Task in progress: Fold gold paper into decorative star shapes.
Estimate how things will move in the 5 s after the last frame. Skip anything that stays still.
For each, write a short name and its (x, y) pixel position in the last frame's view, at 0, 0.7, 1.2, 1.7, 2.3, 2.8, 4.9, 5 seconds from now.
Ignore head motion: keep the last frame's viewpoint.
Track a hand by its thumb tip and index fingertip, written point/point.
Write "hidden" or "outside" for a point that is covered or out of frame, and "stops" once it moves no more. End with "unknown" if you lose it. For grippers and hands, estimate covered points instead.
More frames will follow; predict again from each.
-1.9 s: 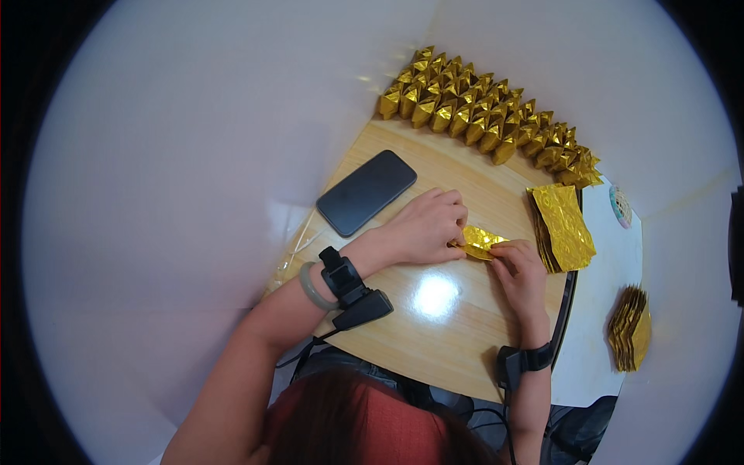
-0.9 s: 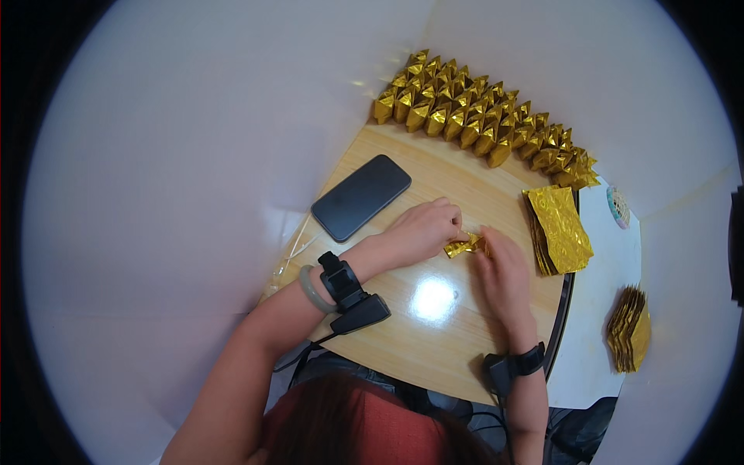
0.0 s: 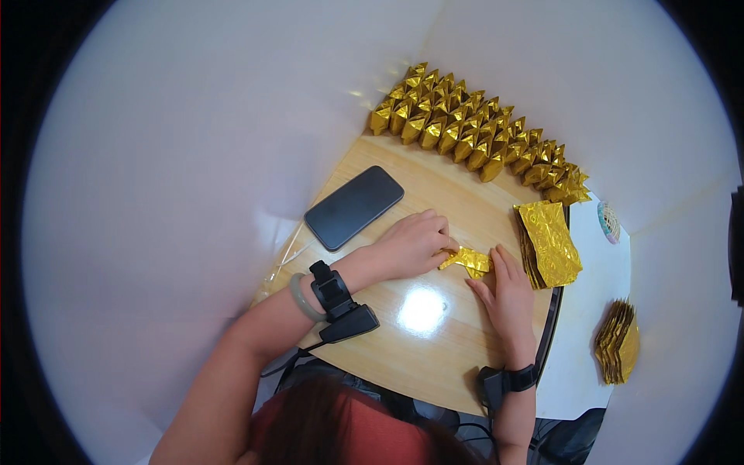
small folded gold paper ornament: (471, 260) (457, 263) (456, 257) (458, 258) (449, 262) (451, 255) (455, 256) (457, 257)
left hand: (442, 255)/(453, 252) (441, 269)/(455, 253) (436, 284)/(456, 255) (447, 259)/(459, 246) (447, 251)/(446, 244) (444, 268)/(447, 245) (445, 248)/(446, 244) (443, 248)/(445, 244)
right hand: (465, 286)/(496, 246) (461, 293)/(465, 281) (465, 281)/(470, 274) (463, 270)/(474, 251) (464, 267)/(464, 254) (465, 271)/(471, 254) (472, 274)/(465, 262) (475, 274)/(469, 263)

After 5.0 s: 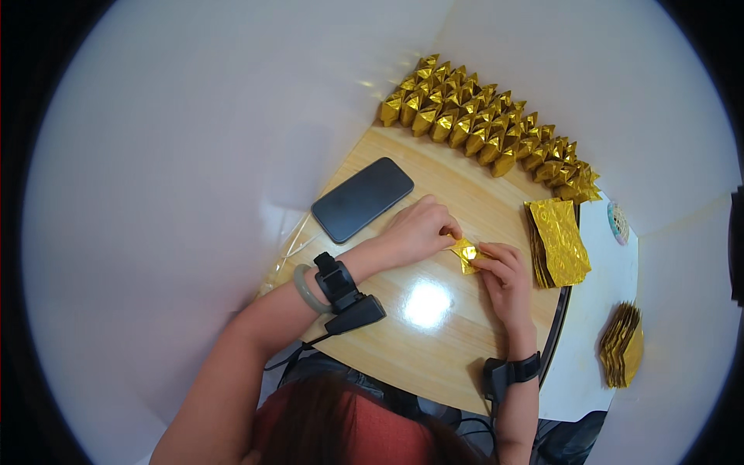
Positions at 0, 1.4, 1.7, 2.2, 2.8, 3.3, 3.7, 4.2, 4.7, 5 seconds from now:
small folded gold paper ornament: (466, 253) (464, 248) (466, 246) (463, 230) (464, 238) (468, 225) (470, 230) (474, 226) stops
left hand: (453, 244)/(455, 240) (452, 246)/(458, 237) (461, 245)/(467, 236) (464, 225)/(463, 219) (461, 236)/(458, 231) (460, 217)/(462, 217) (459, 223)/(460, 216) (463, 216)/(465, 212) (462, 215)/(467, 211) (472, 221)/(473, 208)
right hand: (484, 271)/(478, 261) (475, 258)/(488, 236) (470, 259)/(478, 242) (466, 235)/(463, 242) (476, 233)/(475, 237) (487, 230)/(479, 236) (483, 230)/(478, 235) (496, 227)/(475, 222) (497, 230)/(484, 225) (493, 229)/(480, 226)

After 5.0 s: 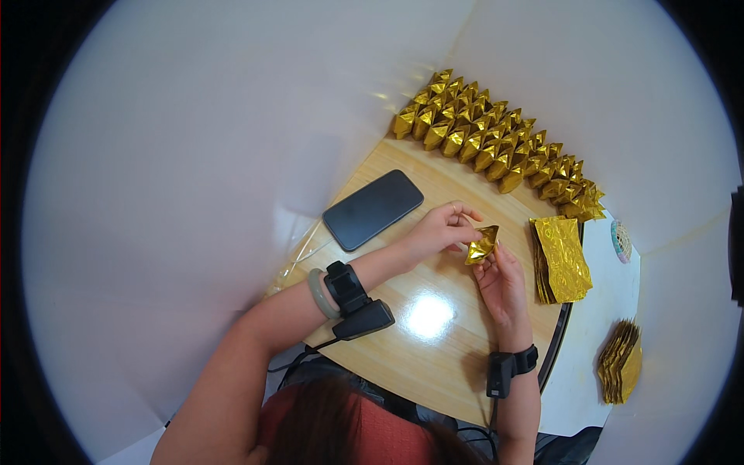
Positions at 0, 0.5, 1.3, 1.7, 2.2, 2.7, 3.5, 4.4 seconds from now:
small folded gold paper ornament: (482, 244) (471, 249) (459, 249) (518, 228) (524, 192) stops
gold foil paper sheet: (563, 259) (563, 259) (563, 259) (563, 259) (563, 259) (565, 241) (564, 259) (479, 268)
left hand: (479, 235)/(480, 222) (470, 239)/(465, 234) (456, 239)/(462, 232) (458, 248)/(458, 234) (457, 261)/(463, 247) (457, 260)/(464, 245) (455, 258)/(463, 242) (459, 275)/(471, 239)
right hand: (499, 243)/(487, 241) (493, 248)/(486, 244) (468, 268)/(472, 260) (523, 235)/(527, 234) (526, 197)/(532, 199) (550, 242)/(575, 232) (537, 261)/(539, 250) (485, 257)/(509, 221)

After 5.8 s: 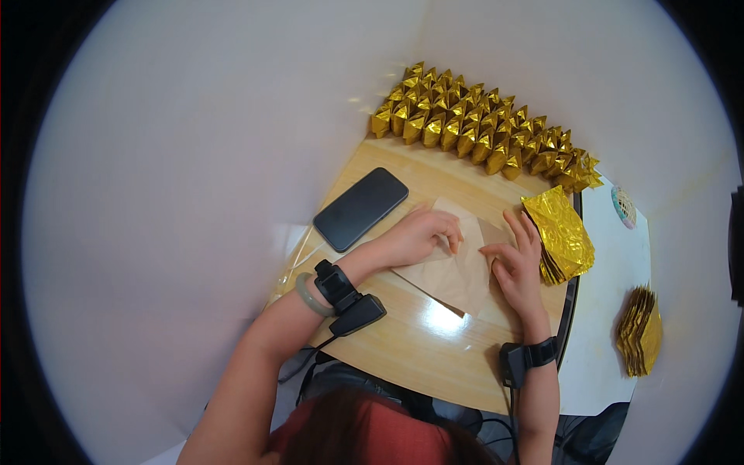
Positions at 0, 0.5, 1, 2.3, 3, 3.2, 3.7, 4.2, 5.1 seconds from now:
gold foil paper sheet: (456, 256) (481, 238) (480, 223) (473, 222) (477, 230) (467, 237) (471, 243) (463, 232) (465, 237)
left hand: (439, 244)/(449, 251) (470, 245)/(480, 211) (447, 218)/(459, 188) (455, 255)/(454, 213) (456, 226)/(455, 212) (447, 211)/(448, 197) (449, 249)/(463, 241) (443, 241)/(449, 245) (450, 244)/(451, 234)
right hand: (504, 263)/(489, 244) (507, 261)/(510, 243) (500, 253)/(525, 215) (482, 251)/(502, 218) (495, 246)/(500, 230) (497, 246)/(503, 230) (473, 271)/(479, 245) (483, 262)/(485, 247) (471, 280)/(465, 256)

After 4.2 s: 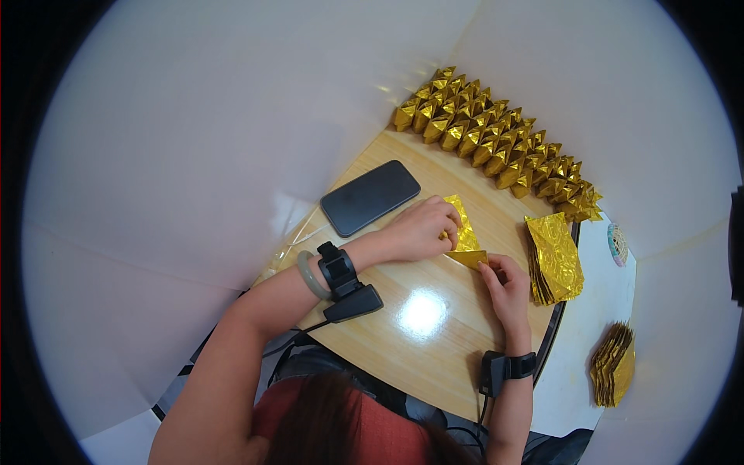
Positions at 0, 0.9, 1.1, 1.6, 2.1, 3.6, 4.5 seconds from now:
gold foil paper sheet: (464, 238) (465, 244) (465, 252) (466, 251) (471, 257) (467, 250) (472, 250)
left hand: (444, 244)/(449, 248) (449, 248)/(452, 239) (448, 254)/(461, 238) (440, 234)/(451, 233) (449, 250)/(456, 245) (445, 250)/(460, 230) (452, 249)/(456, 240)
right hand: (478, 272)/(483, 258) (465, 287)/(463, 262) (480, 277)/(480, 247) (474, 283)/(479, 249) (475, 284)/(481, 245) (480, 259)/(494, 241) (496, 266)/(497, 254)

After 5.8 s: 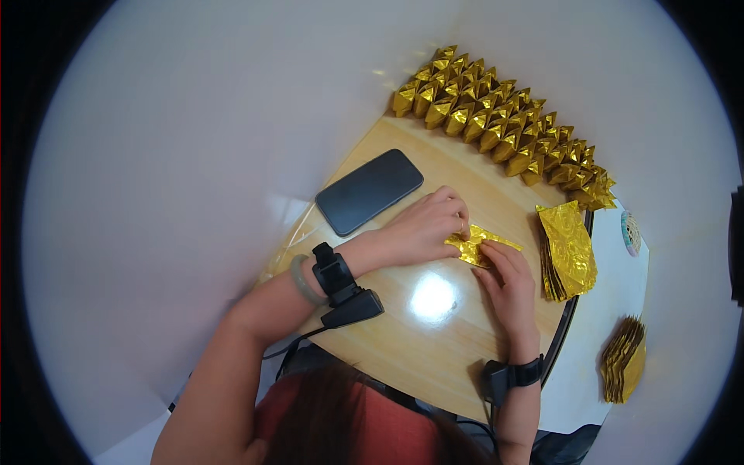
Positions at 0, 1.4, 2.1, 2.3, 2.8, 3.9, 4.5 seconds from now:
gold foil paper sheet: (478, 245) (479, 267) (484, 273) (488, 271) (485, 277) (486, 250) (476, 253)
left hand: (455, 256)/(463, 233) (462, 264)/(463, 256) (465, 285)/(468, 279) (467, 288)/(466, 281) (461, 289)/(474, 276) (450, 249)/(466, 251) (462, 257)/(470, 241)
right hand: (474, 274)/(485, 248) (496, 259)/(501, 245) (495, 262)/(500, 252) (496, 262)/(500, 253) (499, 262)/(501, 253) (515, 258)/(518, 248) (489, 293)/(484, 272)

